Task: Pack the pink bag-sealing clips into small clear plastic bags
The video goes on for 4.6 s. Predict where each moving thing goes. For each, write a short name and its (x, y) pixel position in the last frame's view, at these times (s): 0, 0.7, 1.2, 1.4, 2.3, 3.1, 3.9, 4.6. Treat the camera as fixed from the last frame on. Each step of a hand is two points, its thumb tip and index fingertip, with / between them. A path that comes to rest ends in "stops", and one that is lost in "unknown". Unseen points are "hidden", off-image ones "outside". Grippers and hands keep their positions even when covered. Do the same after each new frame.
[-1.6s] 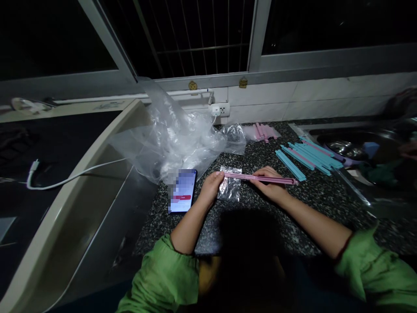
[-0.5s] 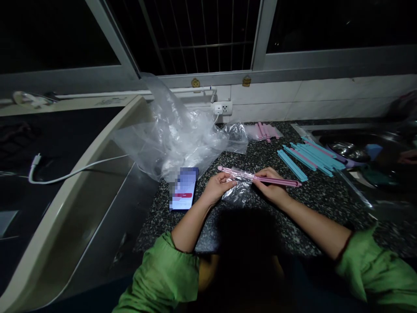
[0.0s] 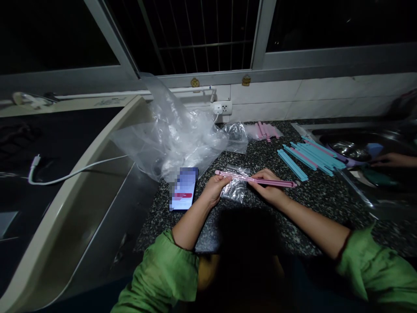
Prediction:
pink bag-sealing clip: (254, 180) (248, 175) (242, 176) (239, 177) (238, 179) (239, 181) (216, 168) (220, 170)
small clear plastic bag: (234, 186) (229, 182) (231, 183) (233, 184) (239, 187) (238, 188) (216, 178) (219, 180)
left hand: (236, 177)/(235, 180) (229, 172)/(228, 175) (232, 174)/(230, 178) (234, 175)/(231, 180) (240, 182)/(240, 182) (241, 184)/(240, 187) (219, 170)/(216, 179) (218, 167)/(218, 173)

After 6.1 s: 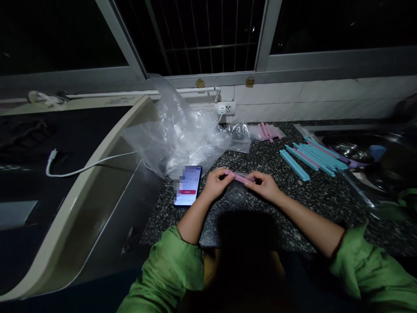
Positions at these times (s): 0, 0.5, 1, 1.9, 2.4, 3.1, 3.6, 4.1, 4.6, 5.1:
pink bag-sealing clip: (240, 177) (240, 177) (245, 171) (245, 169) (240, 177) (237, 169) (236, 169) (236, 171) (238, 174) (258, 149)
small clear plastic bag: (238, 187) (237, 186) (244, 179) (244, 179) (240, 186) (238, 179) (237, 179) (237, 179) (238, 181) (254, 155)
left hand: (236, 174)/(234, 178) (235, 173)/(233, 179) (240, 181)/(237, 185) (239, 182)/(235, 187) (240, 180)/(235, 181) (233, 172)/(231, 172) (232, 172)/(230, 172) (232, 172)/(230, 173) (235, 175)/(233, 176) (252, 162)/(247, 147)
right hand: (244, 183)/(245, 183) (244, 183)/(245, 183) (249, 175)/(250, 176) (249, 174)/(250, 174) (246, 182)/(247, 182) (245, 181)/(247, 184) (244, 183)/(247, 185) (250, 173)/(250, 168) (248, 176)/(249, 173) (262, 158)/(264, 158)

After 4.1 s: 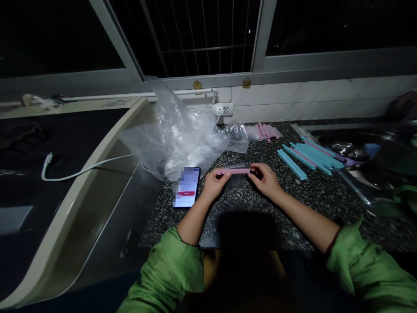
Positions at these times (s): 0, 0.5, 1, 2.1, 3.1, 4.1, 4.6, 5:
pink bag-sealing clip: (235, 171) (236, 174) (256, 149) (267, 130) (262, 131) stops
small clear plastic bag: (236, 179) (237, 181) (252, 155) (260, 131) (255, 131) stops
left hand: (231, 173)/(229, 174) (233, 176)/(232, 177) (250, 162)/(245, 148) (262, 145)/(262, 134) (249, 178)/(250, 176) (220, 173)/(220, 171) (214, 163)/(203, 151) (215, 164)/(207, 148)
right hand: (248, 174)/(248, 169) (246, 176)/(247, 174) (260, 158)/(262, 158) (265, 133)/(270, 136) (258, 145)/(258, 148) (188, 141)/(187, 142) (207, 147)/(206, 148) (223, 149)/(223, 145)

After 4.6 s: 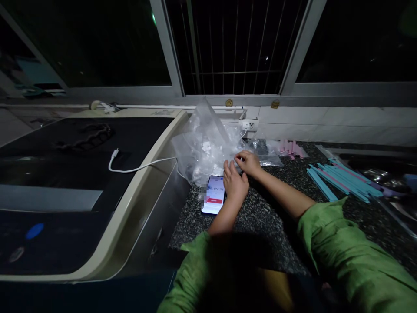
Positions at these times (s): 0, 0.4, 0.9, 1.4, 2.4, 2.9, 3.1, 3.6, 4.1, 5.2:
medium flat clear plastic bag: (266, 153) (264, 155) (262, 151) (278, 163) (283, 180) (282, 183) (282, 183) (274, 177) (285, 196) (276, 206)
left hand: (243, 174)/(233, 162) (244, 175)/(237, 159) (247, 177)/(242, 165) (252, 181)/(246, 164) (247, 176)/(235, 166) (251, 176)/(250, 172) (251, 179)/(250, 181) (246, 178)/(246, 184) (257, 212)/(257, 213) (255, 181)/(252, 184)
right hand: (236, 158)/(234, 159) (252, 161)/(251, 158) (266, 159)/(263, 160) (306, 174)/(302, 175) (309, 202)/(300, 201) (310, 204)/(302, 204) (310, 202)/(303, 201) (312, 197)/(302, 194) (305, 170)/(302, 174) (297, 176)/(294, 179)

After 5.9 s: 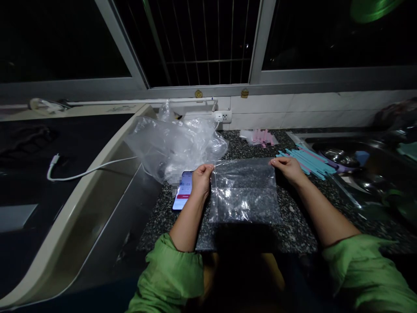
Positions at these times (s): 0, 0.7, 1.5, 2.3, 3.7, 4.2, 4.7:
medium flat clear plastic bag: (244, 191) (249, 193) (252, 204) (244, 176) (247, 176) (247, 185) (247, 191)
left hand: (214, 165)/(212, 168) (222, 170)/(219, 172) (234, 179)/(230, 171) (221, 169)/(219, 173) (222, 170)/(222, 171) (221, 172)/(223, 170) (221, 174)/(224, 177)
right hand: (269, 161)/(268, 164) (269, 161)/(269, 164) (261, 173)/(264, 175) (268, 170)/(269, 171) (271, 174)/(273, 176) (272, 175)/(276, 173) (274, 171)/(271, 174)

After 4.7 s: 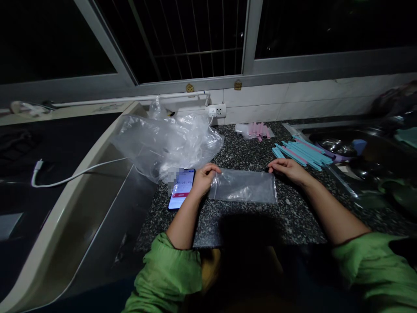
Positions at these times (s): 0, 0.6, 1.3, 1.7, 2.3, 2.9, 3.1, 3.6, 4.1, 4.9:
medium flat clear plastic bag: (243, 186) (243, 188) (245, 188) (248, 196) (249, 206) (252, 211) (252, 212) (247, 209) (248, 216) (233, 213)
left hand: (216, 171)/(219, 173) (216, 171)/(220, 173) (223, 170)/(219, 174) (224, 172)/(224, 176) (227, 174)/(226, 180) (232, 178)/(231, 184) (233, 178)/(232, 184) (232, 178)/(226, 184) (234, 181)/(227, 184) (229, 175)/(222, 177)
right hand: (270, 165)/(268, 168) (266, 178)/(268, 180) (268, 178)/(271, 179) (257, 186)/(265, 189) (251, 191)/(258, 195) (244, 193)/(250, 196) (245, 194)/(252, 198) (244, 186)/(249, 189) (242, 178)/(247, 183) (245, 178)/(250, 184)

